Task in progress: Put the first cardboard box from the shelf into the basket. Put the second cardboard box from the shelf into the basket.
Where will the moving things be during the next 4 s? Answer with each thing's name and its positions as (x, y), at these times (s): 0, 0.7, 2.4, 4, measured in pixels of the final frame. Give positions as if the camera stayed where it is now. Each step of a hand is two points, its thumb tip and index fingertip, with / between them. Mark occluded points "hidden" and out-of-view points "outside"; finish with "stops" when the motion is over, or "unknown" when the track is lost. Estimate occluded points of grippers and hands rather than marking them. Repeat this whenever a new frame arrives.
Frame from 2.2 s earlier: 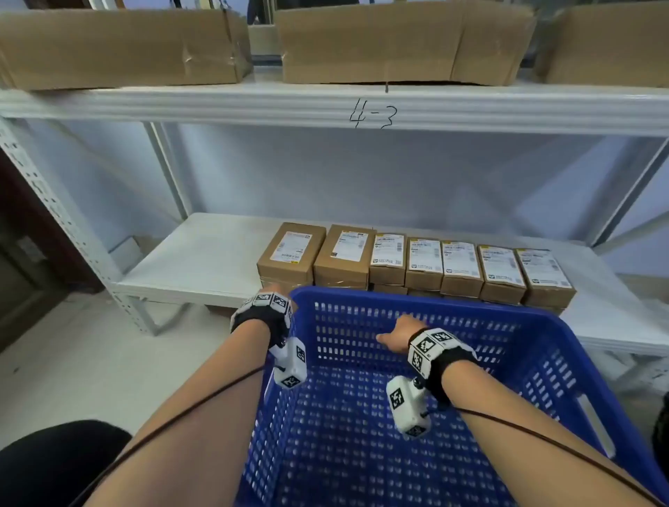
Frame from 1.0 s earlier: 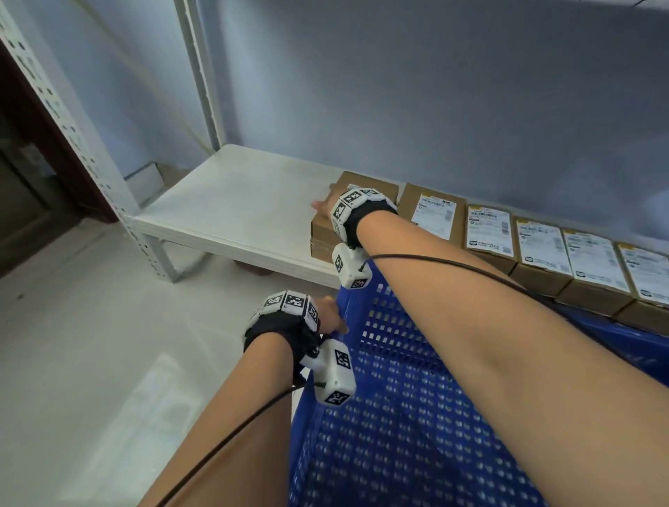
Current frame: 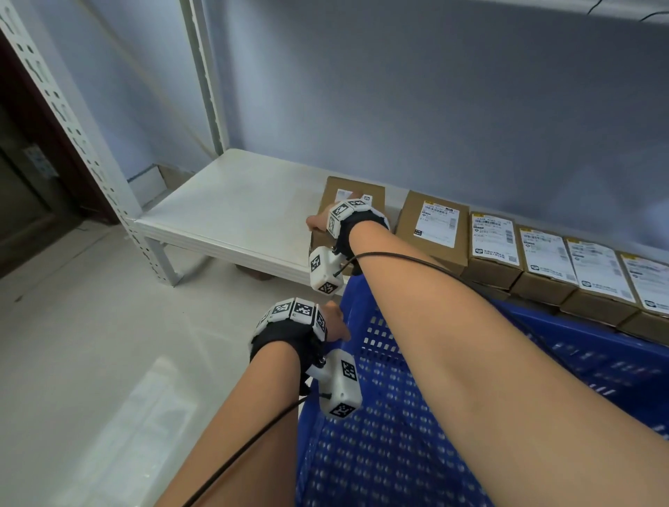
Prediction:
large cardboard box with white label: (348, 212) (437, 246) (373, 407) (380, 451)
left hand: (347, 338)/(331, 317) (349, 336)/(335, 325) (350, 342)/(336, 332) (347, 339)/(334, 324)
right hand: (299, 217)/(340, 208) (392, 239)/(441, 173) (365, 411)/(395, 389) (382, 230)/(435, 228)

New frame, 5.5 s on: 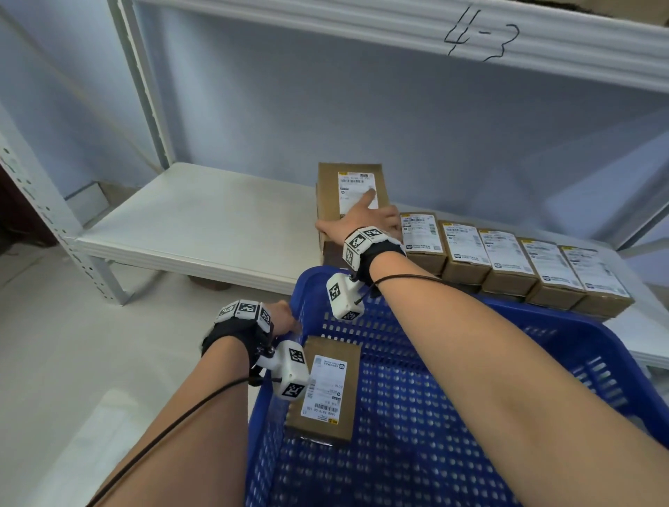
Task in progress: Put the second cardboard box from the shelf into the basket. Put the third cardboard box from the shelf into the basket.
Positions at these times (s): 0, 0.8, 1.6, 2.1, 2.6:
large cardboard box with white label: (352, 204) (367, 318) (335, 349) (329, 358) (335, 360)
left hand: (300, 331)/(285, 323) (299, 335)/(288, 337) (301, 331)/(287, 325) (300, 330)/(285, 325) (294, 327)/(283, 315)
right hand: (315, 225)/(373, 194) (330, 360)/(389, 292) (308, 371)/(363, 344) (335, 333)/(372, 304) (400, 244)/(430, 228)

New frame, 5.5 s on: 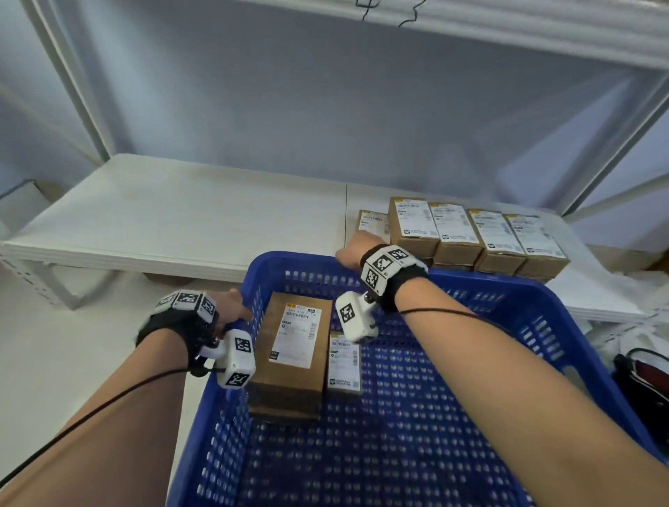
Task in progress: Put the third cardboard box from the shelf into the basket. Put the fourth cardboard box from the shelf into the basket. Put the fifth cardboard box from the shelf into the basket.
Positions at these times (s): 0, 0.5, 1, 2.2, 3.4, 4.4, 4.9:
small cardboard box with white label: (373, 227) (369, 224) (369, 226) (357, 264) (345, 340) (347, 352) (347, 352)
small cardboard box with white label: (414, 226) (414, 226) (414, 226) (414, 226) (414, 226) (404, 217) (386, 226)
right hand: (342, 256)/(351, 260) (357, 249)/(366, 240) (349, 249)/(363, 235) (343, 302)/(389, 267) (335, 371)/(366, 344) (391, 235)/(426, 209) (363, 244)/(411, 230)

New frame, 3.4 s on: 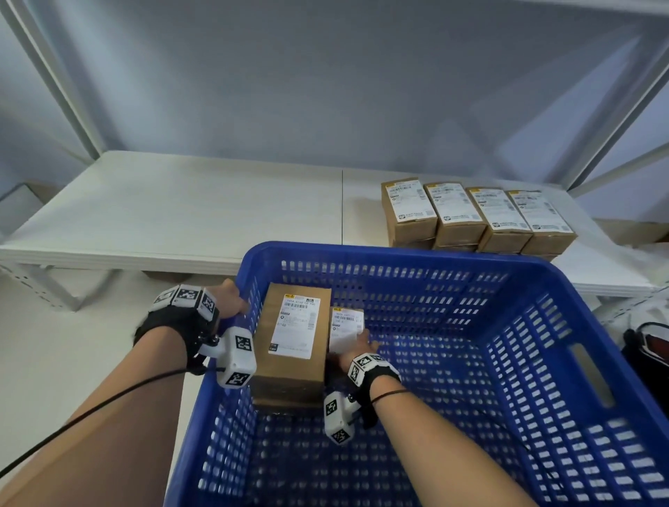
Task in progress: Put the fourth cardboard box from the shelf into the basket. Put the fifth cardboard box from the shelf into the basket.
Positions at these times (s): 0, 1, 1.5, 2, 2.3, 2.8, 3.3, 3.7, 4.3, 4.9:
small cardboard box with white label: (409, 209) (399, 200) (380, 210) (390, 316) (401, 342) (378, 347) (389, 371) stops
small cardboard box with white label: (414, 244) (414, 244) (414, 244) (414, 244) (414, 244) (414, 244) (414, 244) (403, 209) (407, 214) (377, 196)
right hand: (336, 361)/(368, 332) (387, 220)/(422, 190) (357, 230)/(406, 212) (386, 346)/(405, 336) (387, 368)/(402, 356) (386, 352)/(389, 347) (374, 294)/(382, 301) (380, 237)/(385, 234) (395, 230)/(416, 223) (359, 226)/(403, 206)

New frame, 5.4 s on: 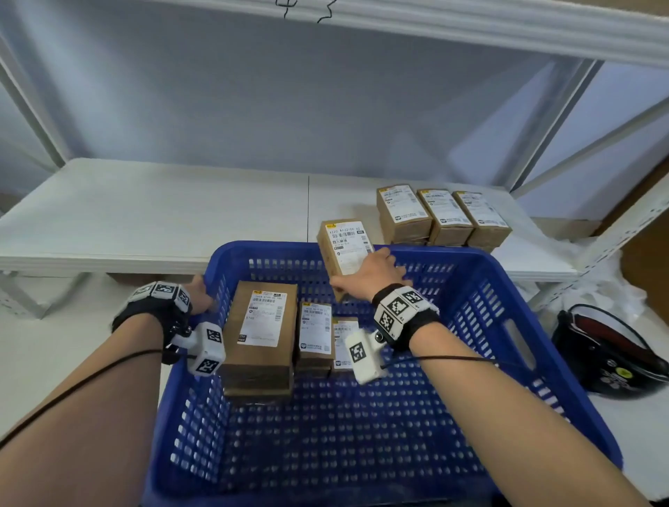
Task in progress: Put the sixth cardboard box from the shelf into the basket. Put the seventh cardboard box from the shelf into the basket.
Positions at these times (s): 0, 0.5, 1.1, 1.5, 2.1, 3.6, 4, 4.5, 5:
small cardboard box with white label: (347, 251) (362, 320) (348, 327) (352, 333) stops
small cardboard box with white label: (403, 212) (403, 212) (403, 212) (403, 212) (396, 204) (391, 328) (382, 342) (383, 331) (386, 334)
right hand: (330, 281)/(382, 256) (340, 349)/(370, 331) (354, 347)/(363, 328) (363, 229)/(384, 211) (386, 218)/(425, 196) (376, 352)/(399, 341) (390, 348)/(392, 343) (378, 354)/(386, 366) (387, 231)/(395, 234)

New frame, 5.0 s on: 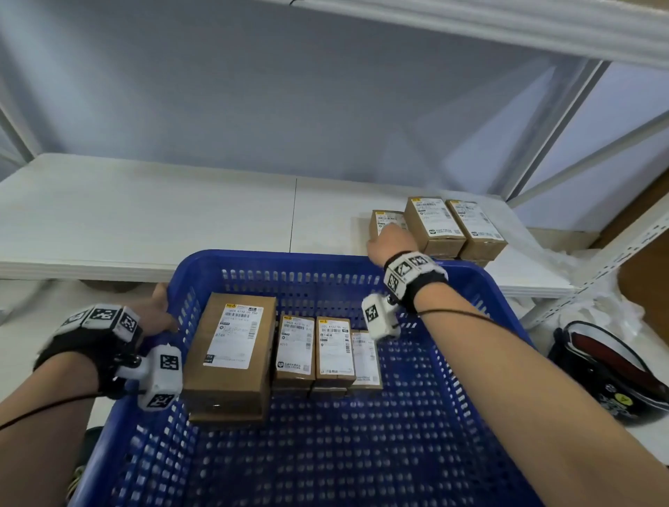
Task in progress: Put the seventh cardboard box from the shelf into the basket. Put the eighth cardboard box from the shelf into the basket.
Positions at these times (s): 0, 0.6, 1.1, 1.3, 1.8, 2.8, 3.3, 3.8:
small cardboard box with white label: (388, 226) (379, 226) (372, 209) (382, 222) (388, 335) (366, 343) (369, 348) (369, 348)
small cardboard box with white label: (435, 226) (435, 226) (435, 226) (435, 226) (435, 226) (435, 226) (422, 216) (421, 217)
left hand: (177, 329)/(166, 296) (174, 331)/(169, 297) (174, 334)/(171, 294) (174, 326)/(163, 294) (178, 323)/(161, 296) (190, 288)/(173, 278) (183, 292)/(171, 280) (185, 290)/(174, 277)
right hand: (372, 241)/(382, 245) (381, 241)/(398, 230) (360, 238)/(406, 206) (367, 251)/(419, 216) (367, 357)/(421, 334) (366, 363)/(378, 334) (416, 222)/(442, 200) (414, 233)/(445, 209)

